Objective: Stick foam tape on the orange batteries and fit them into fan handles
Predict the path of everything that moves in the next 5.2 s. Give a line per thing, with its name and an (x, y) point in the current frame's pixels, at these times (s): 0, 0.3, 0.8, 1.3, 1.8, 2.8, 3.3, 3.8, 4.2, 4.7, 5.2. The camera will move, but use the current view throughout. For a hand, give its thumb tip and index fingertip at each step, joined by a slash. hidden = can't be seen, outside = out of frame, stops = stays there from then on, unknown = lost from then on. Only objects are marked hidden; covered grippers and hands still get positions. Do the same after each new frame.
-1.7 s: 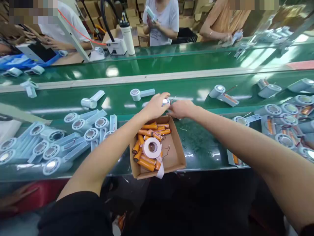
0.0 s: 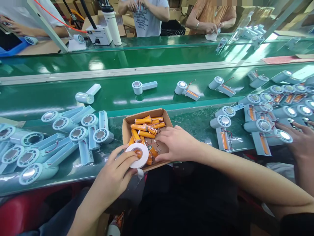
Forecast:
white foam tape roll: (137, 155) (131, 163) (144, 157) (159, 152) (150, 141) (154, 149) (154, 149) (154, 149) (154, 149) (155, 150) (130, 150)
light blue fan housing: (142, 87) (142, 87) (142, 87) (142, 87) (142, 87) (163, 108) (167, 105) (167, 99) (164, 93) (171, 92) (171, 92)
orange battery: hidden (168, 124) (193, 152) (206, 135) (285, 100) (198, 98) (172, 102) (173, 100) (175, 97) (179, 90) (179, 90)
left hand: (132, 164)/(140, 158) (124, 170)/(135, 167) (140, 165)/(148, 161) (164, 156)/(169, 153) (157, 149)/(162, 148) (161, 103)/(161, 104) (166, 98)/(167, 99) (165, 101)/(168, 94) (140, 148)/(144, 144) (152, 159)/(153, 151) (128, 162)/(133, 155)
right hand: (151, 161)/(157, 148) (158, 133)/(157, 130) (159, 165)/(167, 160) (189, 134)/(185, 128) (266, 109)/(260, 107) (191, 107)/(195, 98) (169, 106)/(169, 100) (168, 109)/(171, 108) (167, 97)/(166, 93) (168, 157)/(168, 155) (185, 227)/outside

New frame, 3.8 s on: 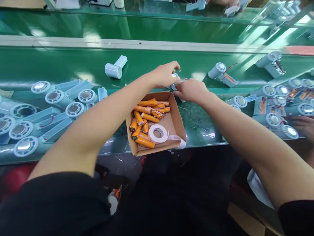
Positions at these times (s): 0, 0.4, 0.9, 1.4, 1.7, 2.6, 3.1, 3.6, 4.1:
white foam tape roll: (158, 133) (158, 133) (157, 134) (133, 131) (66, 139) (127, 134) (133, 136) (150, 141) (157, 139)
light blue fan housing: (175, 82) (173, 73) (195, 62) stops
orange battery: (195, 79) (213, 70) (260, 46) stops
orange battery: hidden hidden hidden hidden hidden (146, 137) (167, 117) (188, 118) (199, 114)
left hand: (174, 82)/(178, 75) (143, 130)/(146, 127) (154, 142)/(156, 135) (131, 143)/(137, 136) (97, 145)/(92, 140) (130, 140)/(133, 140) (130, 144)/(138, 144) (141, 147)/(154, 145) (163, 146)/(171, 139)
right hand: (175, 93)/(178, 92) (176, 79)/(175, 74) (172, 142)/(171, 140) (188, 206)/(186, 220) (151, 145)/(154, 141) (139, 145)/(143, 135) (172, 121)/(165, 118) (172, 129)/(161, 120) (185, 119)/(174, 110)

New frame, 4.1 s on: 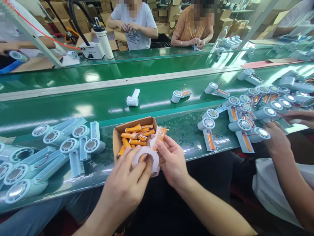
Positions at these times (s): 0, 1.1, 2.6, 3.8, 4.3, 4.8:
white foam tape roll: (146, 161) (151, 152) (148, 152) (127, 168) (145, 175) (156, 175)
light blue fan housing: (133, 99) (155, 103) (163, 100) (191, 92) stops
orange battery: (159, 138) hidden (169, 101) (199, 89) stops
orange battery: hidden hidden hidden (149, 143) (162, 159) (171, 158)
left hand: (145, 168)/(152, 160) (147, 109)/(155, 107) (154, 137)/(153, 136) (113, 181)/(125, 174) (133, 185)/(147, 180) (147, 185)/(155, 182)

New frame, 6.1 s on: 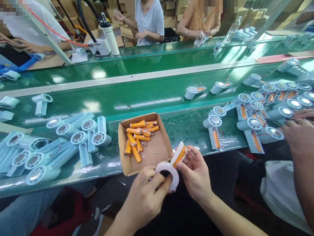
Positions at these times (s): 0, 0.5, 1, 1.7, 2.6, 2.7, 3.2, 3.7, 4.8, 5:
white foam tape roll: (166, 176) (136, 146) (136, 146) (136, 146) (136, 146) (136, 146) (134, 147) (109, 160) (134, 160) (133, 160)
light blue fan housing: (101, 134) (101, 134) (125, 106) (142, 99) (143, 101) (143, 97) (150, 100) stops
orange battery: (179, 155) (238, 137) (237, 113) (147, 95) (148, 102) (151, 100) (158, 102) stops
orange battery: hidden hidden hidden hidden hidden hidden hidden (135, 153) (165, 132) (165, 126)
left hand: (171, 190)/(175, 184) (117, 138)/(120, 134) (120, 118)/(124, 114) (141, 99)/(142, 100) (144, 94)/(144, 92) (140, 100)/(143, 96) (128, 156)/(136, 149) (107, 168)/(114, 165) (127, 168)/(135, 164) (127, 168)/(136, 164)
right hand: (177, 163)/(185, 147) (229, 139)/(248, 123) (223, 121)/(242, 104) (148, 101)/(144, 98) (149, 108)/(148, 105) (152, 105)/(149, 100) (143, 167)/(148, 171) (132, 164)/(136, 149) (170, 125)/(166, 118) (168, 118)/(163, 110)

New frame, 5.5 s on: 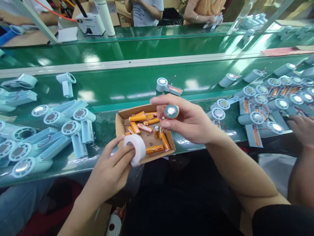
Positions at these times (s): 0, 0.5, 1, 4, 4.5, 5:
white foam tape roll: (134, 149) (137, 150) (145, 154) (127, 134) stops
light blue fan housing: (66, 83) (66, 83) (66, 83) (117, 95) (127, 96) (129, 95)
orange battery: (171, 112) (163, 118) (163, 144) hidden (169, 101) (134, 92)
left hand: (126, 160)/(136, 155) (129, 158)/(140, 153) (132, 162)/(148, 158) (116, 100)/(120, 98) (124, 101)/(126, 103) (128, 94)/(129, 96)
right hand: (154, 122)/(142, 109) (157, 130)/(154, 114) (164, 150)/(154, 135) unknown

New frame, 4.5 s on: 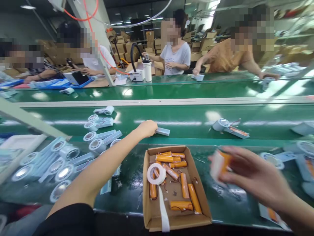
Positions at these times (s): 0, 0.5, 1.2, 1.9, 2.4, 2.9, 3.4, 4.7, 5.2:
white foam tape roll: (156, 174) (156, 174) (156, 174) (167, 188) (153, 213) outside (182, 227) (163, 165) (163, 165)
light blue fan housing: (158, 130) (161, 130) (165, 128) (180, 145) stops
light blue fan housing: (116, 146) (116, 146) (116, 146) (116, 146) (116, 146) (116, 146) (116, 146) (127, 143) (163, 127)
orange battery: (222, 167) (166, 128) (172, 128) (190, 148) stops
orange battery: (181, 205) (181, 205) (181, 205) (181, 205) (176, 202) (188, 210) (204, 225) (303, 225) (246, 149)
left hand: (154, 133)/(155, 135) (159, 128)/(159, 129) (163, 128)/(164, 125) (163, 198)/(167, 193) (147, 228)/(158, 225) outside outside (131, 144)/(132, 141) (156, 127)/(159, 129)
right hand: (210, 168)/(210, 145) (166, 132)/(161, 129) (174, 130)/(171, 127) outside/(179, 228) (177, 209)/(176, 200) outside outside/(196, 222) (293, 224)/(299, 206) (244, 157)/(249, 141)

